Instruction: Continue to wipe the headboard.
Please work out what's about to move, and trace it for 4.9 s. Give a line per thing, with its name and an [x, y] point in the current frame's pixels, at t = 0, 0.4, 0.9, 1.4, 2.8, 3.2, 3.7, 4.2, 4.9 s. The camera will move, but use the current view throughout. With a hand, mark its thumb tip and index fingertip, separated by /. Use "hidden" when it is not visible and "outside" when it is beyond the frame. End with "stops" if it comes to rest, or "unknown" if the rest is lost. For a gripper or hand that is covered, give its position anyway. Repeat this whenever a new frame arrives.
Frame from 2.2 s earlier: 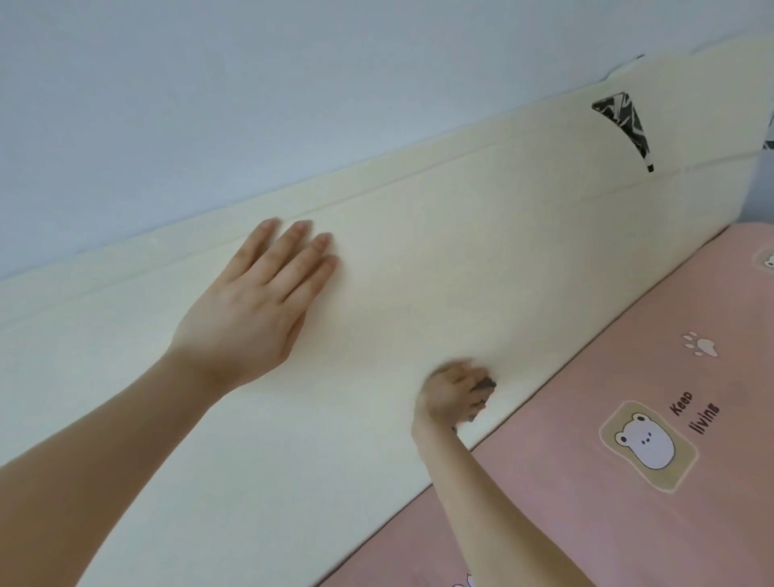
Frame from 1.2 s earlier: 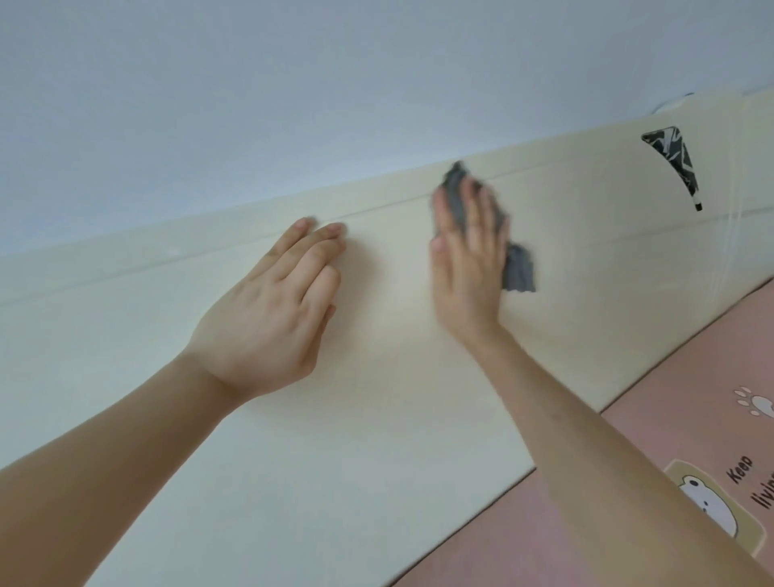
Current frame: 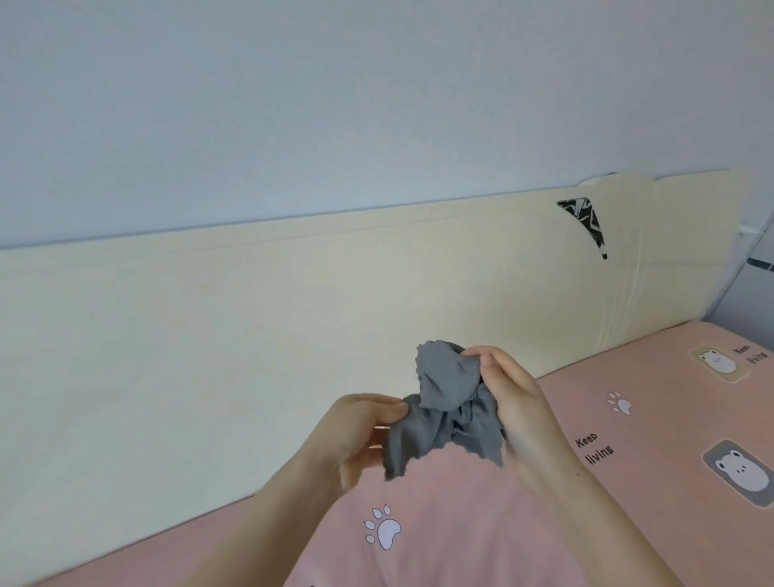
gray cleaning cloth: [445, 405] [379, 392] [330, 258] [329, 248] [364, 264] [225, 267] outside outside [367, 415]
left hand: [406, 415]/[415, 417] [362, 350]/[380, 346] [261, 304]/[275, 294] [235, 313]/[240, 321] [69, 340]/[94, 350] outside outside outside [313, 404]/[313, 397]
right hand: [472, 347]/[455, 357] [382, 367]/[381, 356] [325, 262]/[325, 239] [333, 263]/[329, 239] [372, 241]/[365, 233] [216, 275]/[203, 261] outside outside [369, 369]/[347, 366]

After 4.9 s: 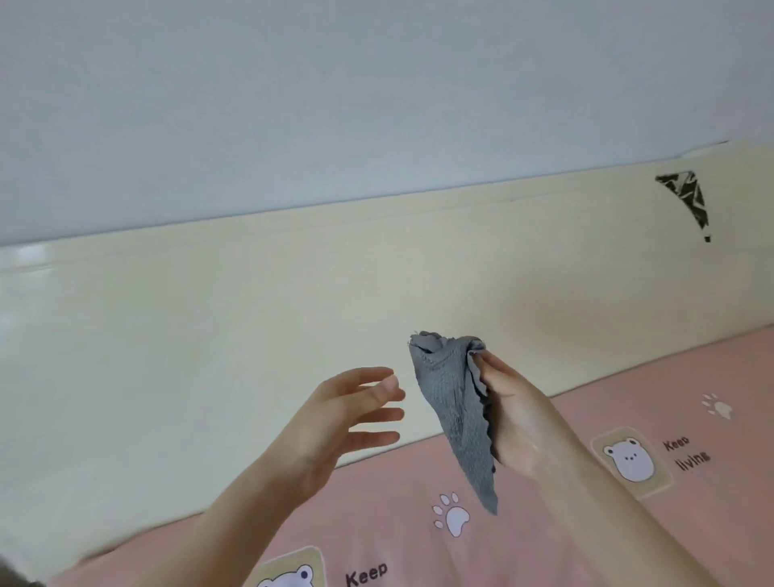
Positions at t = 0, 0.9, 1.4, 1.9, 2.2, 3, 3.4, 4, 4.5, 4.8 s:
gray cleaning cloth: [457, 399] [465, 217] [548, 205] [620, 198] [671, 206] [643, 192] [644, 209] [514, 325] [506, 251] [474, 251]
left hand: [405, 385]/[398, 379] [457, 178]/[459, 187] [460, 170]/[459, 183] [492, 181]/[490, 193] [546, 165]/[536, 181] [637, 170]/[637, 164] [642, 206]/[646, 200] [478, 195]/[478, 198] [476, 191]/[496, 190] [475, 189]/[498, 187]
right hand: [457, 353]/[436, 348] [457, 216]/[472, 212] [550, 204]/[553, 207] [629, 198]/[624, 194] [677, 203]/[675, 199] [651, 199]/[647, 183] [634, 210]/[657, 190] [527, 319]/[525, 311] [499, 256]/[516, 236] [456, 262]/[475, 239]

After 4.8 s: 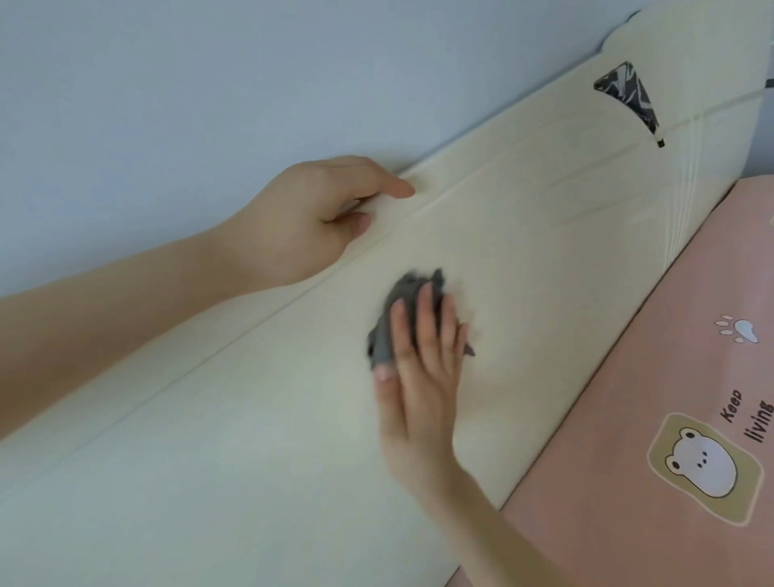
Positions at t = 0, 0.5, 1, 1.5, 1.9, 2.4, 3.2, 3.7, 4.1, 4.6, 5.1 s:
gray cleaning cloth: [409, 315] [405, 277] [474, 268] [401, 357] [406, 341] [395, 360] [474, 390] [510, 423] [460, 471] [478, 447] [514, 435]
left hand: [364, 213]/[403, 191] [347, 210]/[402, 186] [348, 204]/[404, 183] [347, 202]/[403, 183] [346, 206]/[404, 184] [350, 196]/[405, 171] [472, 286]/[478, 259] [470, 258]/[490, 239] [468, 254]/[488, 244] [472, 262]/[496, 247] [455, 261]/[480, 244]
right hand: [389, 349]/[401, 292] [388, 309]/[405, 256] [467, 286]/[480, 248] [397, 393]/[394, 334] [418, 380]/[408, 326] [393, 392]/[397, 345] [474, 412]/[479, 373] [504, 428]/[524, 395] [455, 488]/[472, 442] [485, 468]/[501, 417] [500, 449]/[508, 405]

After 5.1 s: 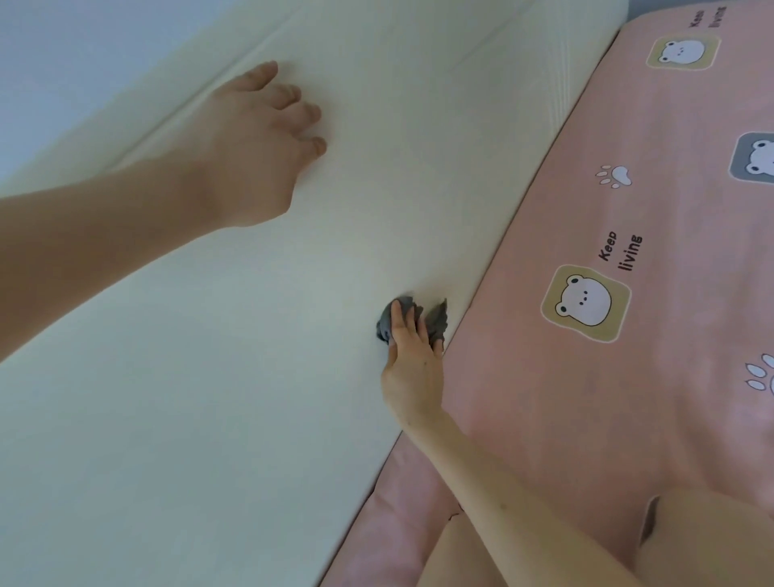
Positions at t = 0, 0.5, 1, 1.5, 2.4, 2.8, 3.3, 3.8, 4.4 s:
gray cleaning cloth: [409, 321] [409, 295] [396, 314] [387, 337] [314, 206] [320, 143] [474, 164] [514, 47] outside
left hand: [281, 155]/[309, 132] [337, 226]/[342, 207] [337, 241]/[358, 225] [341, 239]/[359, 223] outside outside outside outside outside
right hand: [398, 336]/[400, 296] [426, 286]/[416, 269] [406, 298]/[413, 302] [402, 315]/[407, 327] [276, 227]/[264, 179] [276, 161]/[289, 102] [467, 143]/[490, 144] [502, 24]/[523, 25] outside

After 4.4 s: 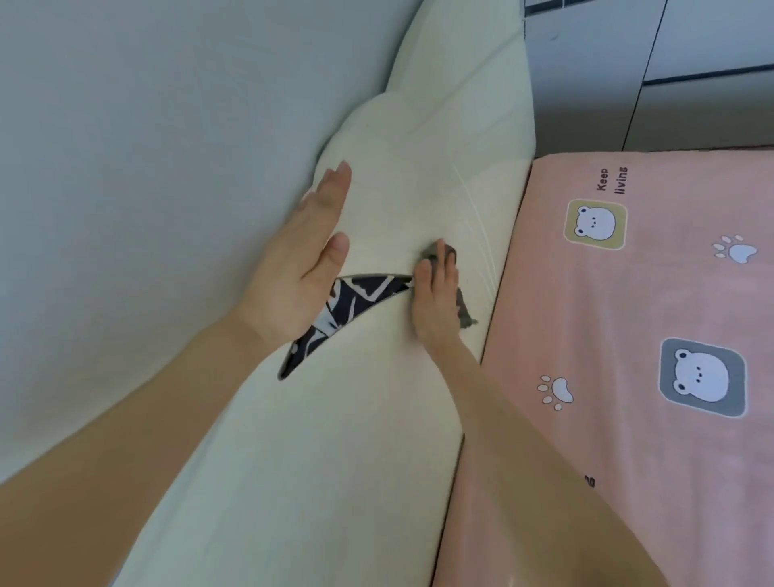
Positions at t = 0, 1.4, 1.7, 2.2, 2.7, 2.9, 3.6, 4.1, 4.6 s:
gray cleaning cloth: [447, 276] [410, 310] [421, 151] [421, 170] [434, 182] [440, 192] [467, 396] [431, 395] [408, 163]
left hand: [344, 232]/[345, 169] [348, 237]/[334, 171] [352, 238]/[341, 177] [348, 245]/[341, 187] [343, 244]/[335, 194] [343, 238]/[334, 191] [337, 244]/[336, 181] [341, 243]/[342, 173] [348, 236]/[339, 160]
right hand: [425, 259]/[440, 234] [385, 314]/[406, 278] [398, 133]/[409, 111] [392, 163]/[411, 151] [410, 192]/[416, 166] [420, 202]/[422, 171] [451, 402]/[463, 373] [406, 425]/[400, 381] [371, 172]/[351, 123]

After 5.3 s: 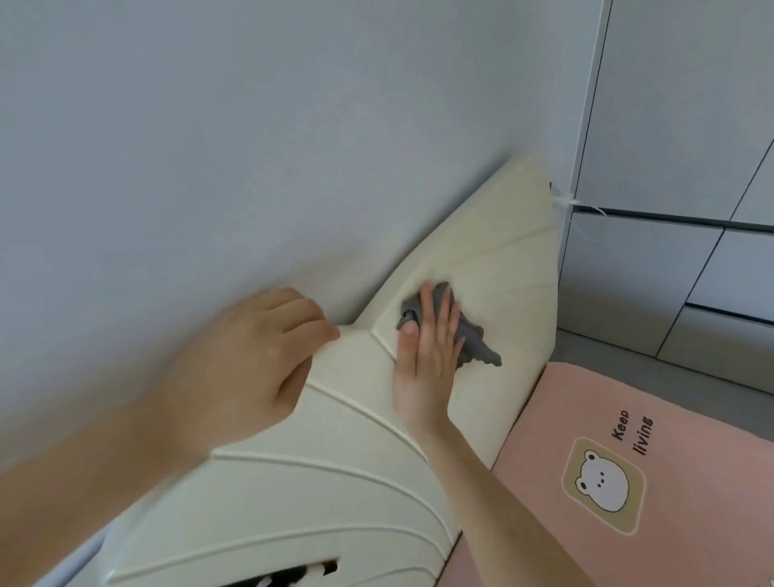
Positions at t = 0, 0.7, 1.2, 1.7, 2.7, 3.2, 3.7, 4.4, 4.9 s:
gray cleaning cloth: [445, 324] [491, 266] [490, 402] [533, 284] hidden hidden outside hidden hidden
left hand: [300, 341]/[326, 336] [407, 255]/[420, 239] [423, 240]/[442, 223] [427, 238]/[444, 221] [433, 238]/[450, 203] unknown
right hand: [417, 314]/[433, 280] [471, 261]/[479, 236] [473, 375]/[495, 369] [520, 266]/[533, 259] unknown

